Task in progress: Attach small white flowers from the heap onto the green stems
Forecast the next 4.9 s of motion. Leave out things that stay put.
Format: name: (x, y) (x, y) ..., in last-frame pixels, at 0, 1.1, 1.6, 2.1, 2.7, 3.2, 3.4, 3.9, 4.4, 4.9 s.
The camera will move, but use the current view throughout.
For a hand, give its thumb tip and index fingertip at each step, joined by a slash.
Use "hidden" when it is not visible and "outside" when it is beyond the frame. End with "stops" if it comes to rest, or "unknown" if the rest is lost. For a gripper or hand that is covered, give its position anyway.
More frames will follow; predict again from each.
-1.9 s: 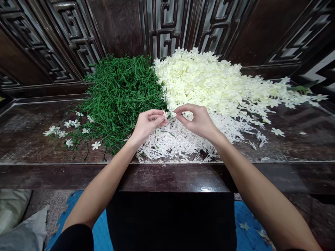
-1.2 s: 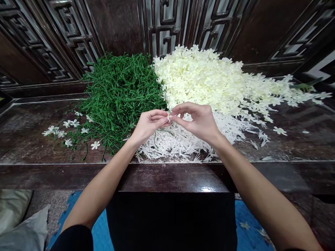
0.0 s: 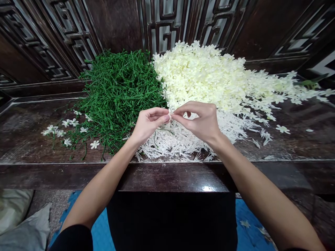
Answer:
green plastic stem: hidden (168, 130) (168, 130) (168, 130) (164, 115) (166, 114) stops
small white flower: (171, 114) (170, 112) (170, 115) (180, 110) (175, 113) (172, 114) stops
left hand: (173, 118)/(170, 114) (168, 112)/(169, 111) (168, 114)/(169, 116) (167, 131)/(168, 133) (164, 114)/(168, 113) (166, 113)/(167, 114) (167, 115)/(168, 116) (168, 115)/(170, 118) stops
right hand: (173, 115)/(171, 118) (171, 114)/(172, 112) (165, 120)/(169, 115) (176, 109)/(180, 108) (173, 114)/(175, 110) (172, 115)/(170, 115) (173, 116)/(169, 117) (173, 116)/(169, 118) (172, 115)/(169, 121) (172, 117)/(168, 122)

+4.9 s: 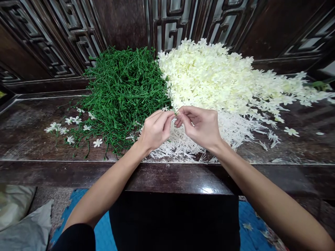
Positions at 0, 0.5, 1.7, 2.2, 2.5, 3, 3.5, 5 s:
left hand: (172, 117)/(176, 117) (170, 113)/(174, 114) (172, 114)/(174, 117) (176, 115)/(174, 114) (171, 109)/(170, 115) (174, 111)/(173, 115) (173, 112)/(174, 114) (173, 115)/(176, 117)
right hand: (178, 116)/(173, 121) (175, 117)/(177, 114) (174, 119)/(176, 114) (175, 117)/(178, 116) (178, 113)/(178, 113) (180, 112)/(176, 113) (181, 115)/(173, 117) (182, 116)/(176, 123)

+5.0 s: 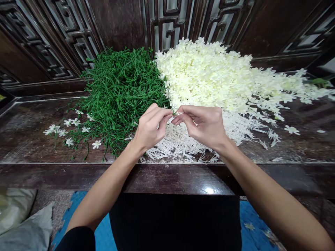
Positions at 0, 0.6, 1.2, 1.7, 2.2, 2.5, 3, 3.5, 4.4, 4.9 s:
right hand: (180, 116)/(174, 123) (177, 120)/(174, 128) (176, 116)/(177, 112) (177, 116)/(173, 119) (183, 118)/(171, 123) (175, 120)/(173, 127) (182, 120)/(174, 126) (176, 119)/(177, 117) (180, 117)/(180, 118) (192, 96)/(184, 100)

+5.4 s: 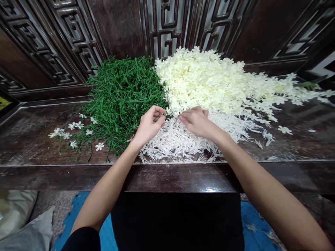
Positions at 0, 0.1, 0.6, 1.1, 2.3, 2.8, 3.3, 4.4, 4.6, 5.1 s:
small white flower: (168, 111) (167, 111) (173, 116) (169, 119) (173, 121) (170, 117) (173, 119) (174, 114) (174, 113) (174, 118)
left hand: (165, 118)/(165, 114) (165, 120)/(165, 119) (176, 121)/(173, 115) (166, 121)/(169, 111) (173, 121)/(173, 122) (173, 119)/(173, 116) (177, 124)/(180, 112) (174, 115)/(172, 112) (174, 115)/(172, 115) (171, 115)/(171, 119)
right hand: (179, 118)/(179, 126) (180, 116)/(178, 121) (174, 121)/(174, 116) (177, 125)/(172, 121) (179, 122)/(178, 122) (177, 119)/(173, 121) (177, 119)/(175, 123) (174, 117)/(174, 118) (174, 117)/(173, 118) (171, 124)/(170, 120)

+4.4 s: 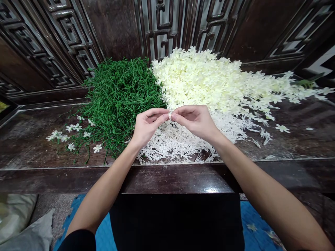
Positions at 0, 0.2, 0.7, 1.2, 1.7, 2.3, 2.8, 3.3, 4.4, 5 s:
green plastic stem: hidden hidden hidden (165, 128) (162, 127) (166, 118) (167, 118) (168, 118) (168, 119) (168, 121)
left hand: (170, 117)/(169, 113) (170, 116)/(169, 116) (168, 116)/(168, 120) (166, 130)/(165, 129) (160, 128)/(160, 130) (164, 117)/(167, 118) (167, 118)/(168, 118) (166, 120)/(171, 119) (166, 119)/(169, 119) (164, 121)/(170, 122)
right hand: (170, 118)/(170, 119) (170, 118)/(170, 119) (167, 125)/(166, 122) (170, 120)/(171, 120) (172, 119)/(173, 117) (170, 118)/(168, 119) (171, 118)/(168, 120) (171, 118)/(168, 124) (170, 119)/(168, 121) (171, 122)/(167, 125)

